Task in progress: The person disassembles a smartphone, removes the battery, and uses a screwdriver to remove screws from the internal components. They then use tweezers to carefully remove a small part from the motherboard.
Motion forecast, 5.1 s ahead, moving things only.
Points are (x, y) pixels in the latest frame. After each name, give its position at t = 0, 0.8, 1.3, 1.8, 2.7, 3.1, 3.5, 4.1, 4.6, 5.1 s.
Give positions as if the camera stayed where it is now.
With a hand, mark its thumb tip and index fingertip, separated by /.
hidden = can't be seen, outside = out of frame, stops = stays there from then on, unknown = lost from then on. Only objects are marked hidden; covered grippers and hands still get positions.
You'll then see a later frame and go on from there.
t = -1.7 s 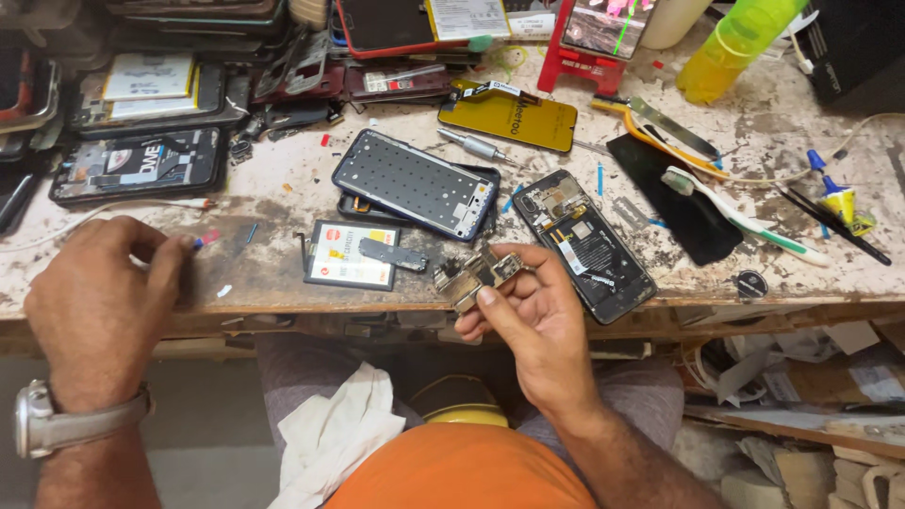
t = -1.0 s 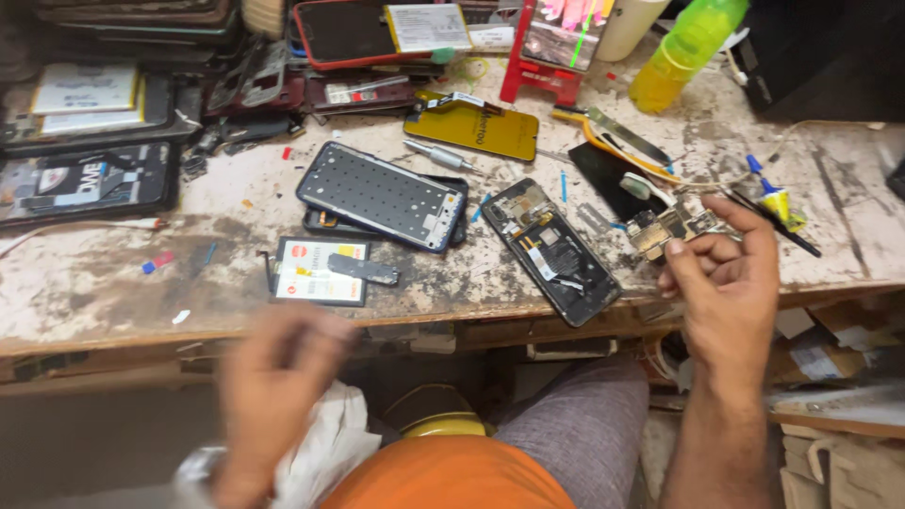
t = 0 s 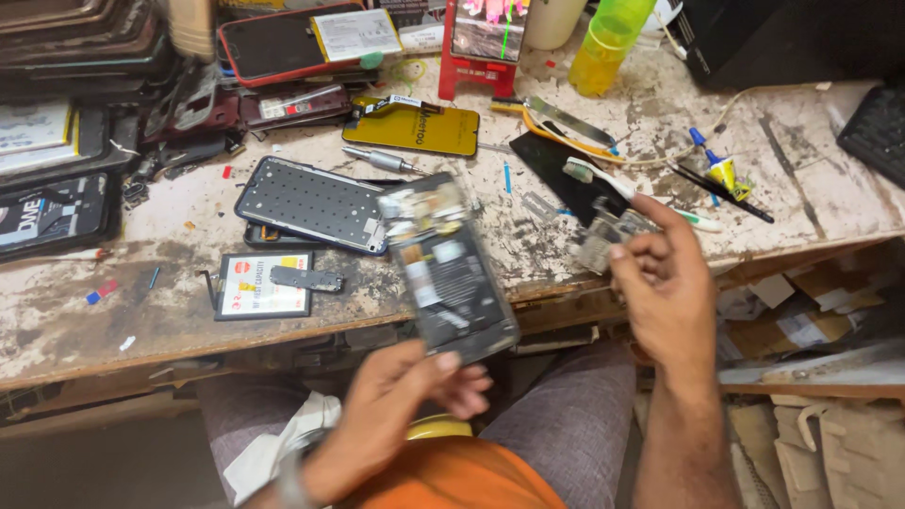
opened black smartphone: (447, 269) (482, 270) (497, 270) (450, 281) (395, 332) (423, 298) (441, 279) (443, 281) (440, 280) (436, 278)
small phone circuit board: (611, 238) hidden hidden (515, 241) stops
silver precision screwdriver: (379, 158) (379, 158) (379, 158) (379, 158) (363, 161) (392, 127) (613, 175) (551, 230) (535, 240) (644, 210)
left hand: (445, 362)/(467, 373) (462, 354)/(479, 370) (468, 335)/(481, 316) (401, 220)/(493, 223) (347, 274)/(433, 275) (376, 231)/(469, 254) (395, 212)/(481, 219) (399, 218)/(479, 222) (395, 215)/(476, 221) (389, 215)/(470, 218)
right hand: (612, 253)/(635, 204) (536, 231)/(540, 204) (535, 314)/(531, 259) (479, 326)/(506, 255) (387, 164)/(394, 151) (417, 146)/(397, 106) (600, 178)/(635, 150) (551, 227)/(565, 215) (539, 246)/(548, 237) (657, 195)/(677, 199)

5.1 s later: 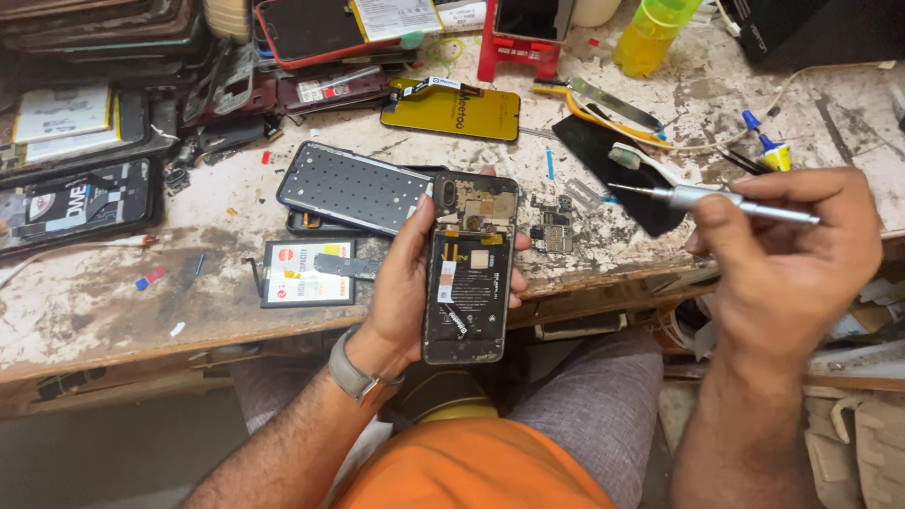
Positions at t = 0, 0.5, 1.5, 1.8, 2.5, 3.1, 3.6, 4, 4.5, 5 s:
opened black smartphone: (470, 267) (466, 270) (465, 269) (464, 270) (469, 272) (482, 280) stops
small phone circuit board: (552, 226) (557, 232) (575, 222) (574, 222) (561, 237) stops
silver precision screwdriver: (714, 201) (681, 207) (641, 214) (640, 213) (623, 211) (640, 205) (547, 246) (529, 249) (505, 239) (493, 233)
left hand: (421, 199)/(506, 204) (415, 199)/(505, 210) (413, 200)/(502, 208) (412, 199)/(503, 209) (423, 203)/(510, 206) (490, 252)/(516, 222) (498, 263)/(517, 227) (500, 263)/(509, 204) (495, 268)/(488, 176) (495, 263)/(490, 181)
right hand: (724, 183)/(745, 188) (538, 250)/(574, 220) (607, 215)/(598, 207) (605, 214)/(597, 205) (604, 197)/(601, 200) (691, 155)/(665, 174) (542, 259)/(576, 221) (523, 262)/(552, 228) (508, 249)/(524, 226) (487, 236)/(498, 210)

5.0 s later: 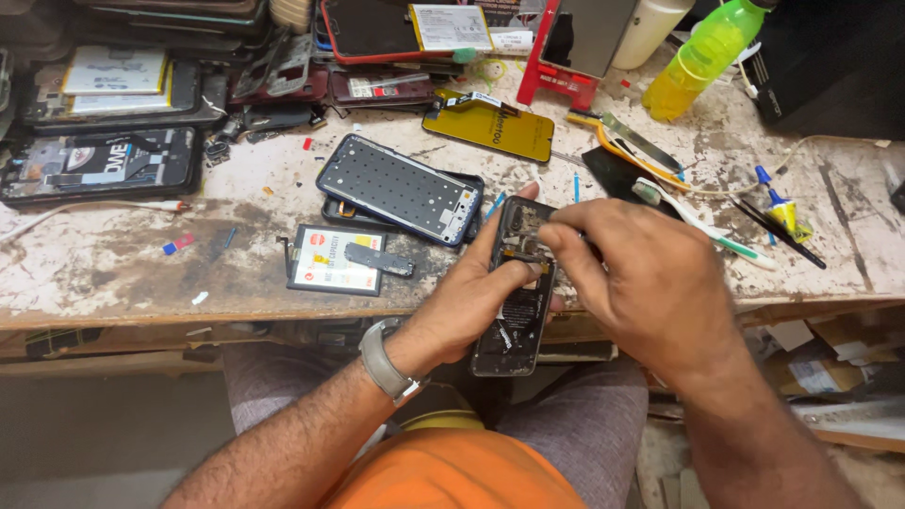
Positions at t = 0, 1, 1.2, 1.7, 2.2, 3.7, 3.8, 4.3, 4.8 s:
opened black smartphone: (516, 287) (516, 282) (518, 283) (514, 280) (531, 285) (532, 302) stops
silver precision screwdriver: (556, 236) (569, 228) (576, 228) (612, 232) (609, 255) (682, 229) (666, 230) (649, 262) (632, 255)
left hand: (530, 270)/(530, 194) (529, 269)/(526, 191) (533, 271)/(530, 193) (528, 266)/(543, 234) (545, 258)/(567, 267) (535, 263)/(558, 249) (537, 264)/(560, 251) (534, 268)/(554, 247) (537, 268)/(557, 242)
right hand: (541, 240)/(555, 217) (555, 235)/(563, 197) (557, 238)/(567, 201) (616, 242)/(603, 222) (607, 262)/(604, 246) (713, 216)/(698, 211) (684, 227)/(695, 211) (641, 266)/(666, 259) (617, 266)/(633, 247)

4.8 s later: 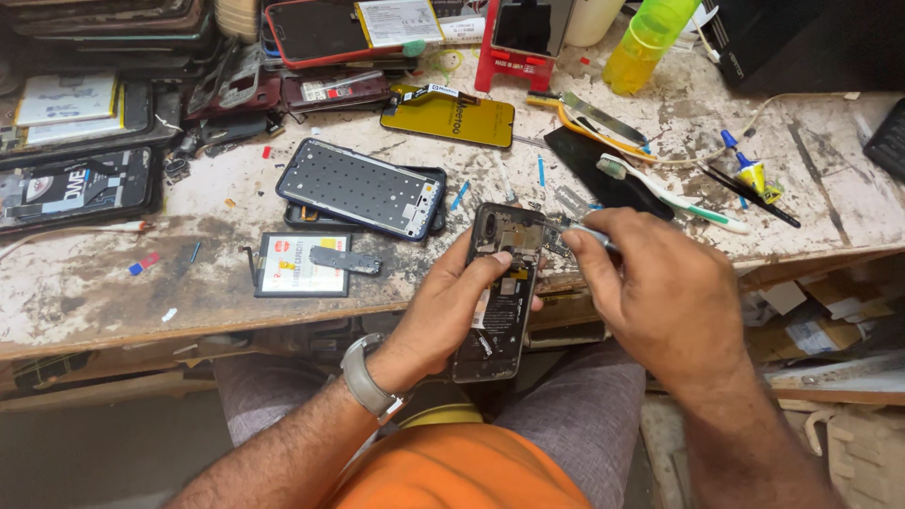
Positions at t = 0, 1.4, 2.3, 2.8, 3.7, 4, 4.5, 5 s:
opened black smartphone: (498, 293) (486, 288) (495, 299) (487, 297) (479, 309) stops
silver precision screwdriver: (591, 235) (582, 207) (563, 249) (626, 238) (541, 246) (537, 241) (547, 229) (548, 235)
left hand: (501, 257)/(521, 229) (449, 200)/(521, 204) (461, 208)/(540, 244) (450, 208)/(524, 199) (457, 226)/(519, 209) (459, 225)/(521, 210) stops
right hand: (576, 247)/(591, 227) (563, 224)/(578, 193) (557, 263)/(578, 237) (618, 238)/(635, 220) (527, 250)/(544, 231) (525, 265)/(538, 220) (538, 241)/(546, 206) (542, 241)/(544, 216)

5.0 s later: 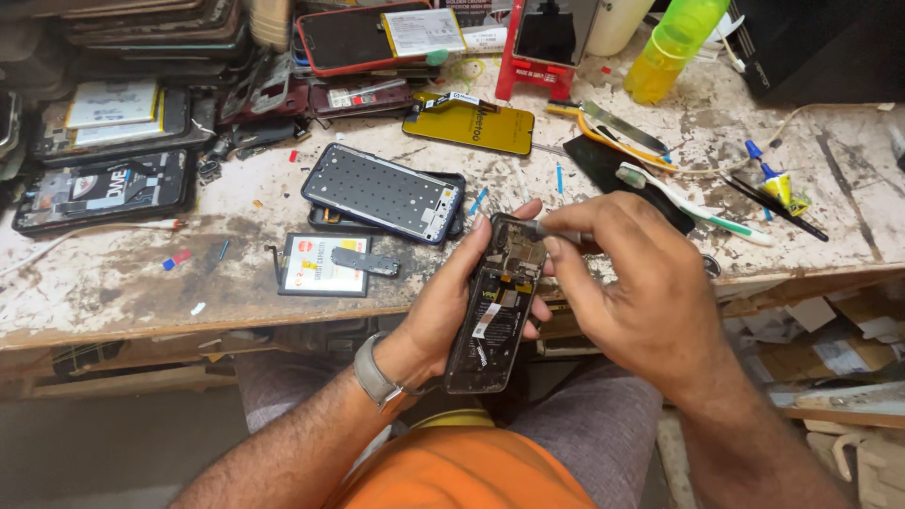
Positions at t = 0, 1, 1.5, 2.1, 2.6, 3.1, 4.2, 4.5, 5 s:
opened black smartphone: (495, 303) (495, 307) (500, 318) (497, 326) (498, 330) (501, 334) (500, 334) (495, 325) (500, 326)
silver precision screwdriver: (563, 233) (645, 253) hidden hidden (550, 285) (546, 289) (529, 306) (600, 277) (683, 244)
left hand: (478, 218)/(538, 207) (466, 216)/(549, 240) (470, 224)/(543, 249) (477, 226)/(552, 290) (477, 228)/(551, 294) (480, 233)/(544, 293) (501, 247)/(544, 281) (485, 243)/(553, 279) (480, 241)/(564, 262)
right hand: (557, 240)/(560, 215) (640, 254)/(658, 240) (520, 274)/(521, 247) (525, 278)/(523, 239) (525, 283)/(526, 242) (521, 284)/(521, 245) (530, 305)/(524, 261) (552, 277)/(563, 231) (654, 236)/(625, 245)

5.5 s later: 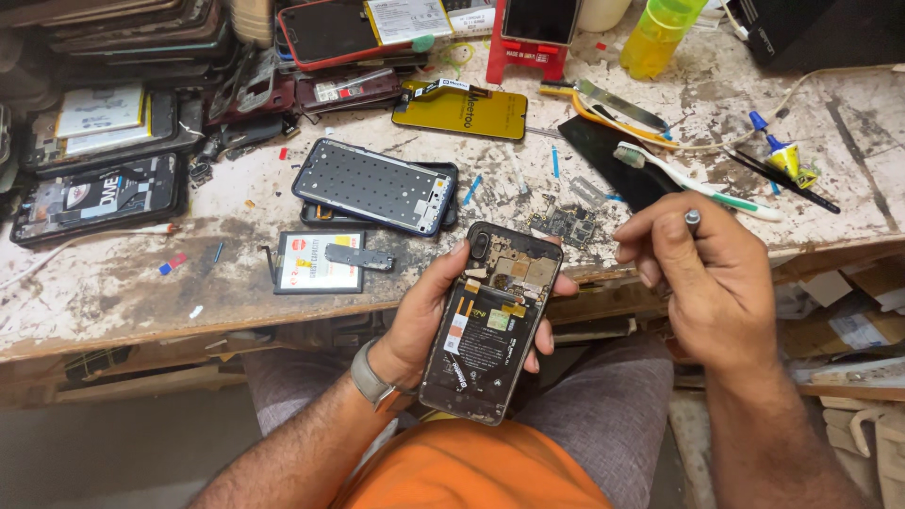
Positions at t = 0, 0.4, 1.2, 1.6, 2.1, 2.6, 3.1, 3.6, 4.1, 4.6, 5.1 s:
opened black smartphone: (489, 322) (495, 327) (487, 334) (463, 317) (459, 288) (475, 273) (483, 273) stops
silver precision screwdriver: (692, 223) (603, 258) (547, 248) (619, 161) (556, 191) (609, 216) (554, 282) (576, 274) (574, 256) (569, 288) (643, 245)
left hand: (465, 236)/(555, 256) (481, 254)/(559, 292) (481, 243)/(546, 263) (430, 233)/(510, 249) (403, 206)/(502, 213) (422, 195)/(517, 197) (437, 199)/(519, 202) (473, 258)/(520, 213) (481, 267)/(519, 223) (485, 250)/(520, 210) (486, 255)/(522, 210)
right hand: (669, 217)/(630, 235) (552, 260)/(534, 236) (513, 272)/(513, 255) (568, 185)/(565, 173) (530, 214)/(530, 199) (557, 210)/(555, 198) (506, 278)/(500, 256) (528, 266)/(525, 247) (526, 259)/(528, 248) (525, 289)/(528, 276) (714, 192)/(650, 225)

